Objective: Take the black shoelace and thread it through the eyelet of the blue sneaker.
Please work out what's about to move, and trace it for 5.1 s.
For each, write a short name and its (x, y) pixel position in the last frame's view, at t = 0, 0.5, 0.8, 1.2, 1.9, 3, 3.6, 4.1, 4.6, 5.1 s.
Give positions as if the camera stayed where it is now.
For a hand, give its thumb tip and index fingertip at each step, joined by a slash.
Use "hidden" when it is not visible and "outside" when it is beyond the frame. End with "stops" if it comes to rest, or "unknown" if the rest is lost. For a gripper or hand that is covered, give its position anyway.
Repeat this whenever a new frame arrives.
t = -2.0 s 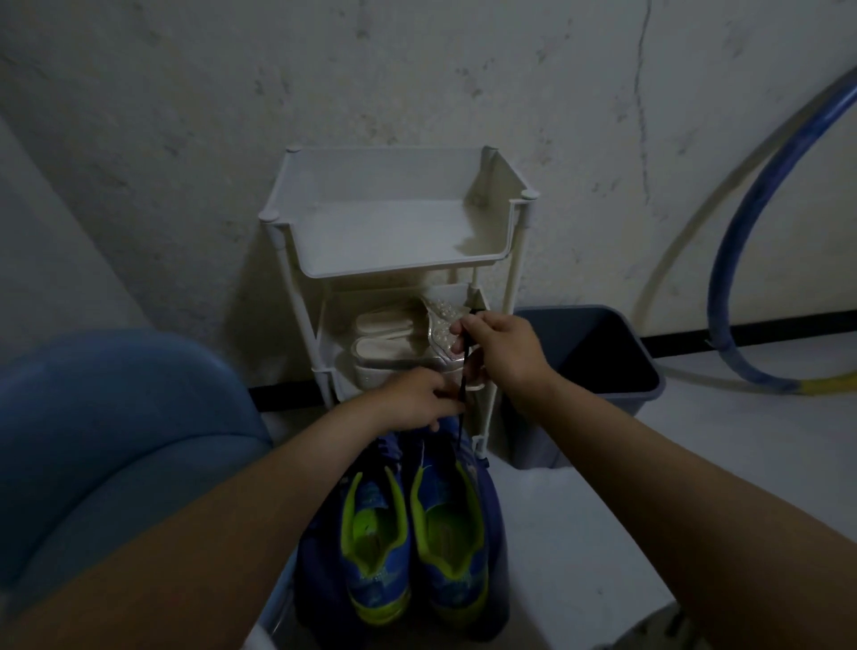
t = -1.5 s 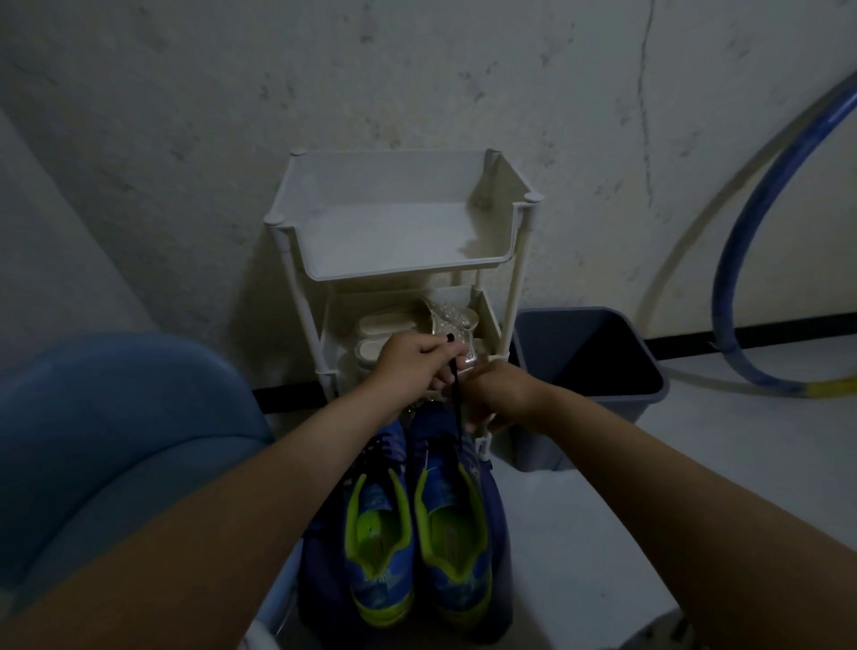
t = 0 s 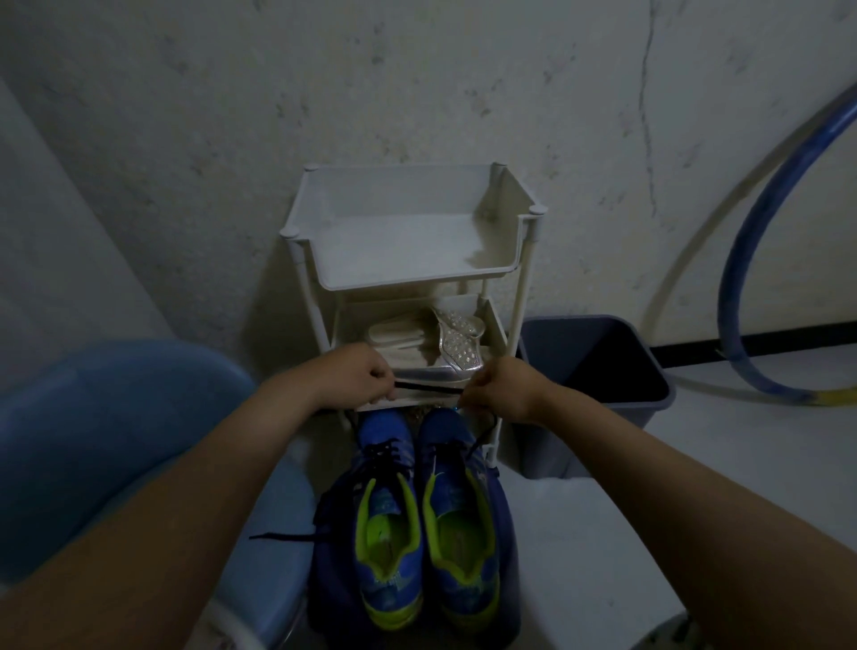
black shoelace: (449, 391) (451, 418) (469, 425) (474, 447) (477, 461) (435, 462) (431, 462) (416, 440) (408, 413) (396, 397)
left hand: (389, 380)/(396, 399) (402, 385)/(402, 407) (429, 387)/(417, 407) (437, 410)/(426, 425) (430, 449)/(420, 457) (425, 472)/(422, 469) (419, 471)/(418, 475) (392, 417)/(395, 425) (405, 426)/(416, 416) (365, 341)/(381, 356)
right hand: (463, 395)/(462, 406) (466, 401)/(451, 372) (451, 394)/(454, 401) (448, 420)/(435, 402) (455, 434)/(457, 435) (438, 467)/(446, 465) (432, 468)/(439, 468) (430, 439)/(422, 433) (405, 396)/(416, 405) (410, 421)/(403, 420)

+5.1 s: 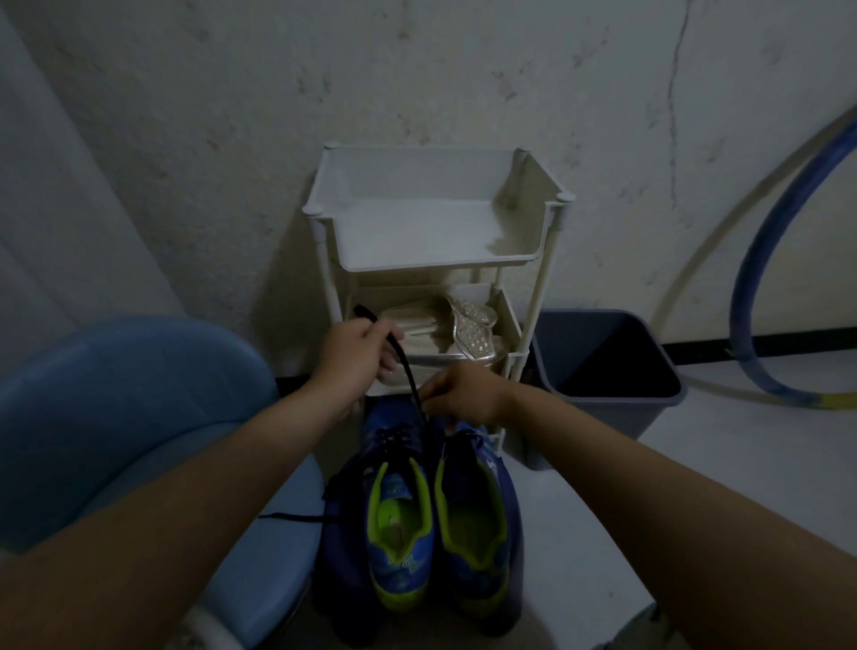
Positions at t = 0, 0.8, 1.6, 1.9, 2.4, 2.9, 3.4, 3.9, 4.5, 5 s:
black shoelace: (412, 382) (400, 417) (377, 439) (376, 436) (418, 373) (439, 352) (440, 377) (430, 381) (454, 432) (476, 438)
left hand: (383, 324)/(400, 340) (401, 395)/(408, 406) (334, 425)/(328, 427) (315, 429)/(314, 403) (426, 400)/(429, 407) (388, 434)/(375, 441) (449, 355)/(463, 353) (407, 402)/(403, 398) (451, 403)/(450, 419) (463, 439)/(461, 446)
right hand: (425, 407)/(418, 406) (416, 396)/(414, 404) (410, 442)/(419, 447) (401, 400)/(411, 432) (406, 324)/(393, 340) (471, 294)/(454, 299) (448, 331)/(438, 339) (453, 367)/(451, 370) (462, 445)/(477, 440) (497, 460)/(501, 461)

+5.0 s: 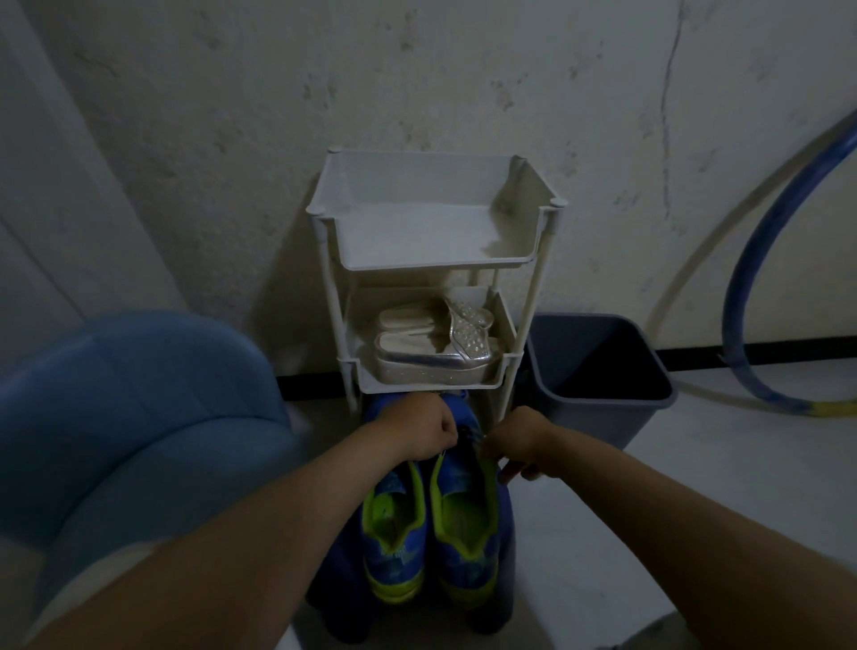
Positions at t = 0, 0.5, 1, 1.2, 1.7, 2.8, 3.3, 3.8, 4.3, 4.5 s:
black shoelace: (470, 436) (474, 440) (478, 443) (477, 441) (488, 425) (482, 394) (487, 379) (476, 387) (475, 403) (476, 403)
left hand: (457, 436)/(454, 442) (464, 448)/(460, 456) (466, 451)/(461, 457) (466, 449)/(464, 450) (458, 433)/(462, 427) (469, 355)/(480, 349) (493, 384)/(484, 397) (477, 342)/(475, 360) (443, 357)/(469, 344) (457, 359)/(459, 383)
right hand: (490, 457)/(494, 458) (490, 456)/(493, 458) (486, 455)/(490, 464) (487, 451)/(491, 458) (504, 406)/(499, 412) (480, 391)/(477, 411) (497, 325)/(482, 337) (469, 391)/(467, 403) (456, 369)/(458, 391) (455, 367)/(455, 388)

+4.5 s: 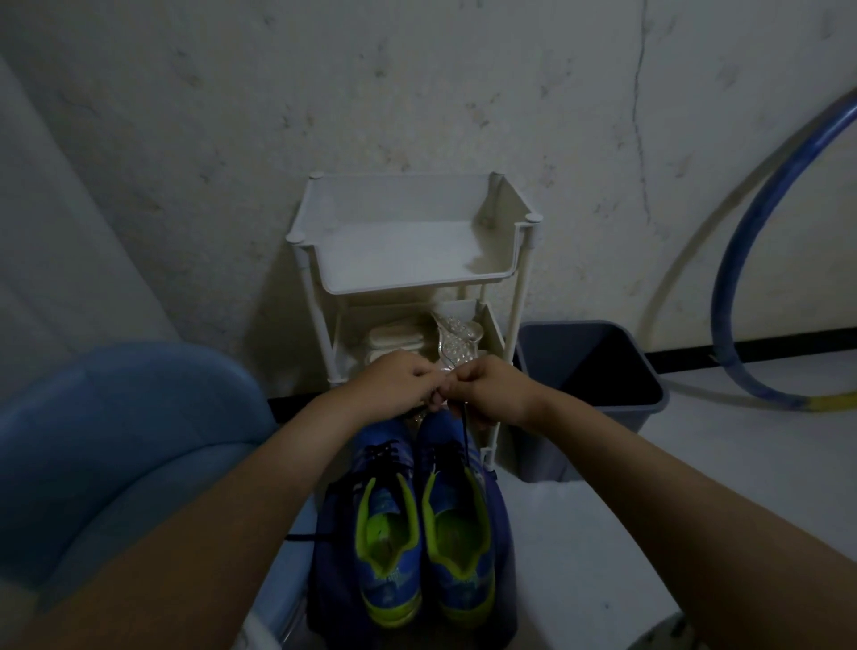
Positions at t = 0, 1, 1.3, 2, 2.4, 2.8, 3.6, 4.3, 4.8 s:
black shoelace: (463, 420) (438, 417) (457, 438) (455, 452) (469, 466) (441, 469) (431, 467) (414, 434) (413, 405)
left hand: (442, 377)/(445, 400) (392, 392)/(390, 409) (438, 406)/(432, 420) (439, 433)/(432, 441) (439, 465)/(422, 472) (430, 486)/(422, 480) (418, 475)/(426, 474) (389, 411)/(393, 418) (403, 418)/(414, 410)
right hand: (441, 385)/(442, 405) (485, 415)/(474, 394) (440, 409)/(438, 415) (445, 433)/(442, 433) (460, 445)/(461, 447) (455, 463)/(457, 468) (436, 473)/(440, 479) (421, 438)/(415, 433) (407, 387)/(421, 401)

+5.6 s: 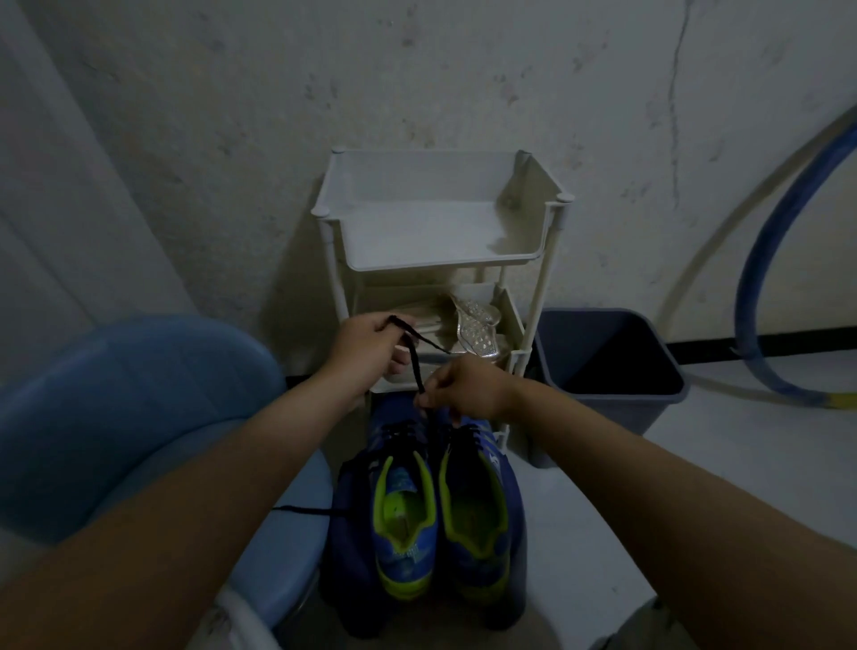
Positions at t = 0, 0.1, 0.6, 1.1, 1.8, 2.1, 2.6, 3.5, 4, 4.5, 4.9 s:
black shoelace: (416, 369) (418, 373) (421, 395) (373, 426) (411, 374) (438, 374) (430, 366) (478, 434) (485, 439) stops
left hand: (400, 326)/(414, 327) (397, 350)/(408, 353) (424, 390)/(428, 407) (337, 384)/(346, 391) (413, 423)/(419, 432) (423, 365)/(449, 348) (389, 296)/(410, 296) (469, 414)/(472, 419) (472, 449)/(470, 452) (478, 455)/(470, 458) (480, 467)/(478, 448)
right hand: (419, 399)/(427, 410) (421, 396)/(427, 407) (421, 363)/(417, 375) (421, 443)/(418, 439) (418, 354)/(411, 369) (434, 345)/(426, 361) (456, 394)/(461, 411) (486, 453)/(489, 444) (496, 451)/(500, 456) stops

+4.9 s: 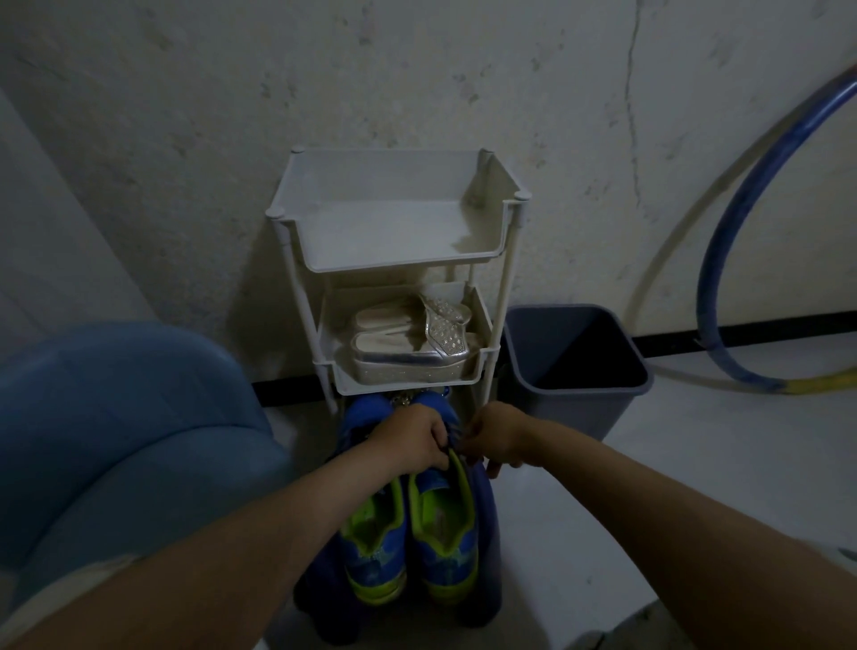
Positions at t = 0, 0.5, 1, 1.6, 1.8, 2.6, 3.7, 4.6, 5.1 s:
black shoelace: (455, 441) (464, 421) (459, 403) (458, 396) (460, 397) (441, 432) (460, 407) (428, 364) (437, 389)
left hand: (448, 466)/(445, 447) (456, 431)/(454, 427) (460, 358)/(459, 376) (445, 407)/(458, 406) (459, 418)/(450, 428) (398, 438)/(381, 435) (456, 416)/(457, 413) (403, 320)/(408, 329) (407, 330)/(409, 335)
right hand: (462, 450)/(469, 458) (480, 398)/(472, 407) (468, 401)/(458, 406) (454, 359)/(449, 377) (455, 352)/(447, 368) (464, 450)/(458, 422) (465, 375)/(460, 370) (439, 387)/(438, 404) (461, 399)/(450, 379)

